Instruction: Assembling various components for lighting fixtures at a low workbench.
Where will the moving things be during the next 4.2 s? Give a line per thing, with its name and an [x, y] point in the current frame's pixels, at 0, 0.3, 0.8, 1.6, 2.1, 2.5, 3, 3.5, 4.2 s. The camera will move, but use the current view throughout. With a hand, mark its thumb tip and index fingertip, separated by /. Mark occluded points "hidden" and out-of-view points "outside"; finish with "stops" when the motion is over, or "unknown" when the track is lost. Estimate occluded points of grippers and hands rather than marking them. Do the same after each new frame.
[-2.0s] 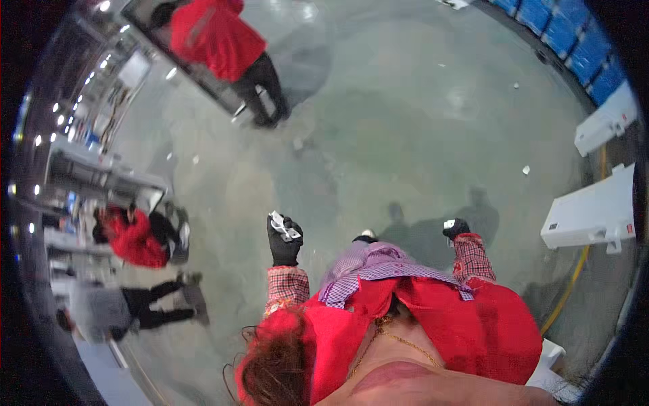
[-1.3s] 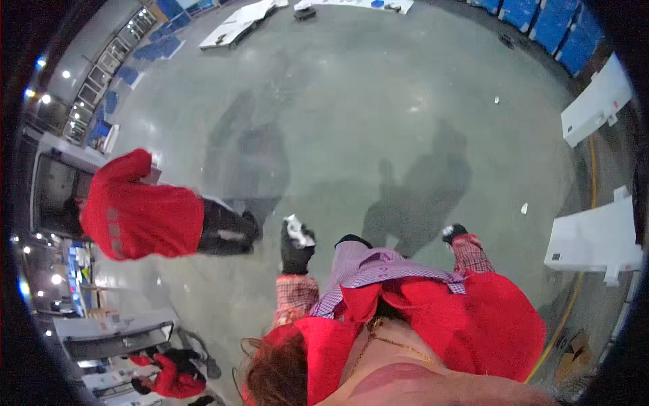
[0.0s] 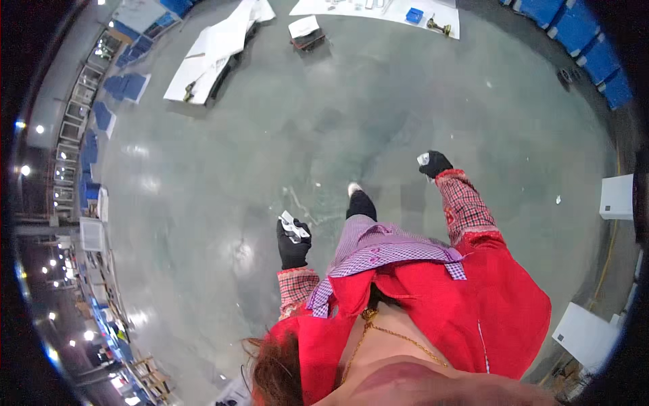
white metal clamp brackets: [292, 226] [273, 118] [274, 29] outside outside outside [324, 19] stops
white metal clamp bracket: [424, 159] [424, 148] [377, 34] [375, 32] outside outside outside stops
left hand: [276, 219]/[284, 217] [261, 119]/[272, 118] [268, 37]/[276, 37] outside outside outside/[313, 4] [321, 28]/[324, 23] [324, 21]/[322, 21] [327, 25]/[322, 25]
right hand: [420, 170]/[424, 165] [424, 173]/[427, 171] [393, 77]/[395, 74] [381, 63]/[390, 68] [364, 7]/[371, 10] [351, 13]/[357, 16] [342, 21]/[352, 25] [349, 23]/[357, 25] [366, 16]/[368, 19]

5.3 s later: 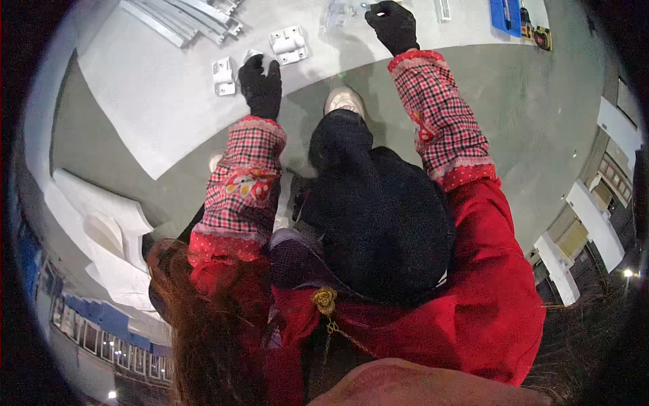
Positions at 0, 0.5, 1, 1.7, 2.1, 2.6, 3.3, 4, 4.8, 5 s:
clear plastic screw bag: [346, 15] [348, 33] [348, 58] [341, 32] [341, 44] [337, 29] [353, 35] [357, 39] outside outside
left hand: [276, 63]/[259, 58] [345, 42]/[344, 29] [329, 39]/[347, 45] [344, 49]/[334, 41] [343, 52]/[343, 46] [323, 54]/[328, 56] [315, 32]/[319, 30] [318, 36]/[312, 32] outside outside
right hand: [370, 10]/[374, 8] [367, 40]/[360, 32] [355, 40]/[363, 46] [357, 31]/[363, 26] [358, 29]/[360, 32] [351, 32]/[356, 31] [391, 30]/[388, 29] [392, 33]/[392, 32] [415, 2]/outside [419, 6]/outside

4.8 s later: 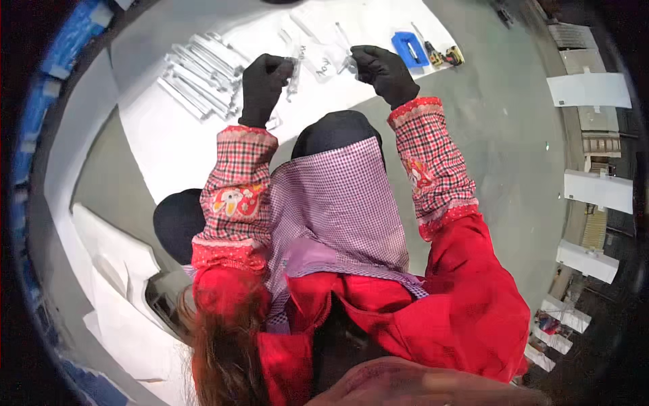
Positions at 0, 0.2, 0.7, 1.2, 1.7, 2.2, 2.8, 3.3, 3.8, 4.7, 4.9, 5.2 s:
white metal clamp bracket: [267, 110] [267, 110] [267, 110] [267, 110] [267, 110] [267, 110] [267, 110] [267, 110] [317, 73] [296, 115] [291, 112] [284, 105]
white metal clamp bracket: [233, 136] [233, 136] [233, 136] [233, 136] [233, 136] [233, 136] [233, 136] [233, 136] [233, 136] [233, 136] [288, 92] [288, 89]
clear plastic screw bag: [319, 63] [338, 69] [363, 24] [388, 13] [412, 19] [400, 6] [366, 29] [378, 20] [396, 35] stops
left hand: [291, 62]/[288, 65] [298, 45]/[289, 48] [318, 18]/[312, 15] [300, 6]/[293, 10] [316, 3]/[310, 7] outside/[317, 1] [310, 97]/[303, 94] [315, 110]/[302, 106] [303, 111]/[293, 98] [310, 150]/[307, 142] [305, 145]/[300, 136] [296, 139]/[292, 123]
right hand: [358, 58]/[352, 52] [361, 58]/[352, 49] [350, 58]/[338, 42] [367, 29]/[359, 24] [387, 25]/[383, 24] [386, 26]/[363, 28] [380, 51]/[383, 56] [387, 53]/[390, 52] [393, 85]/[401, 81] [295, 99]/[280, 93] [303, 102]/[291, 94] [299, 109]/[304, 97]

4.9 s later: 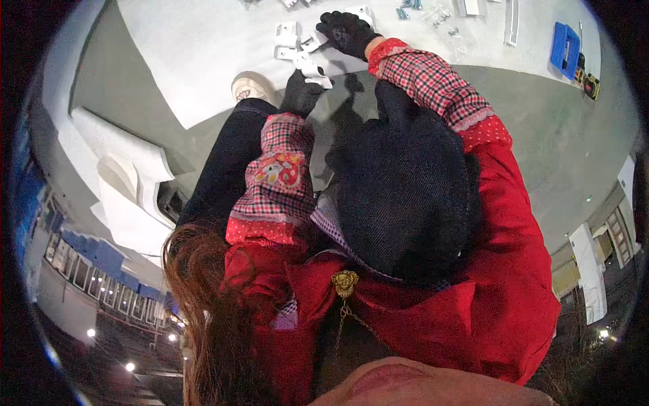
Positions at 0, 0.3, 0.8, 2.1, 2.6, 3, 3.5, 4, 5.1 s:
white metal clamp bracket: [312, 71] [306, 68] [307, 64] [355, 82] [358, 46] [339, 58] [333, 65] [334, 69] [301, 52]
white metal clamp bracket: [313, 40] [313, 38] [353, 58] [421, 83] [450, 57] [413, 67] [391, 62] [433, 139] [269, 136]
left hand: [324, 82]/[321, 72] [316, 76]/[314, 59] [296, 52]/[304, 51] [300, 61]/[343, 58] [346, 48]/[348, 35] [344, 61]/[341, 41] [328, 59]/[325, 43] [329, 54]/[327, 33] [343, 32]/outside
right hand: [330, 36]/[318, 26] [324, 42]/[333, 30] [335, 40]/[324, 31] [328, 46]/[317, 35] [344, 32]/[341, 26] [338, 39]/[334, 31] [382, 29]/[387, 25] [396, 19]/[399, 16] [356, 20]/[345, 9]

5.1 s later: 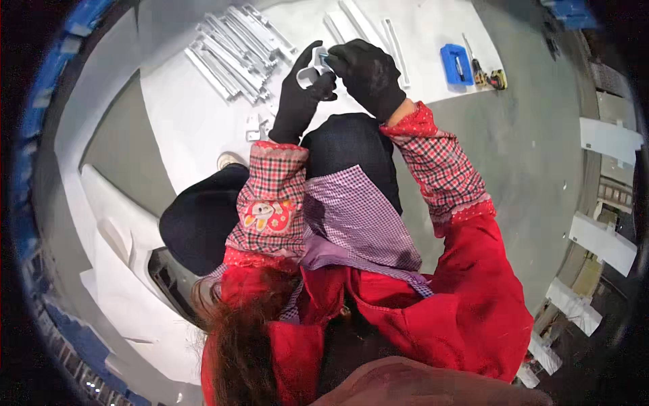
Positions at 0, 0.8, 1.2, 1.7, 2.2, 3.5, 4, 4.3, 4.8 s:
white metal clamp bracket: [307, 76] [312, 71] [307, 75] [299, 81] [291, 85] [281, 91] [273, 95] [270, 97] [263, 105]
white metal clamp bracket: [320, 61] [324, 53] [317, 57] [311, 62] [304, 65] [295, 72] [286, 75] [282, 77] [274, 85]
small blue-tinted screw: [326, 57] [334, 46] [326, 50] [322, 55] [316, 59] [303, 65] [303, 65] [294, 71] [293, 76]
left hand: [332, 74]/[322, 46] [335, 69]/[320, 33] [331, 78]/[316, 38] [322, 81]/[310, 45] [315, 90]/[304, 47] [306, 100]/[295, 53] [299, 99]/[289, 53] [295, 102]/[285, 56] [287, 109]/[280, 63]
right hand: [340, 66]/[329, 55] [335, 55]/[339, 40] [334, 60]/[334, 46] [331, 63]/[329, 52] [327, 67]/[324, 52] [313, 72]/[311, 55] [311, 73]/[312, 56] [303, 79]/[301, 63] [298, 86]/[298, 66]

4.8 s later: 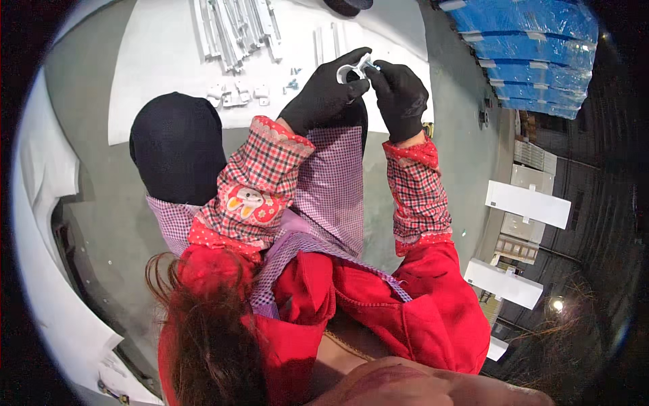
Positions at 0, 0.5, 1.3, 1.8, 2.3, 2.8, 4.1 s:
white metal clamp bracket: [363, 65] [360, 65] [358, 61] [360, 64] [357, 61] [356, 64] [349, 64]
small blue-tinted screw: [372, 67] [368, 63] [367, 60] [368, 63] [365, 62] [366, 63] [358, 65]
left hand: [371, 82]/[368, 55] [366, 83]/[364, 51] [363, 86]/[352, 48] [363, 87]/[354, 52] [363, 87]/[353, 52] [361, 88]/[350, 51] [358, 89]/[345, 55]

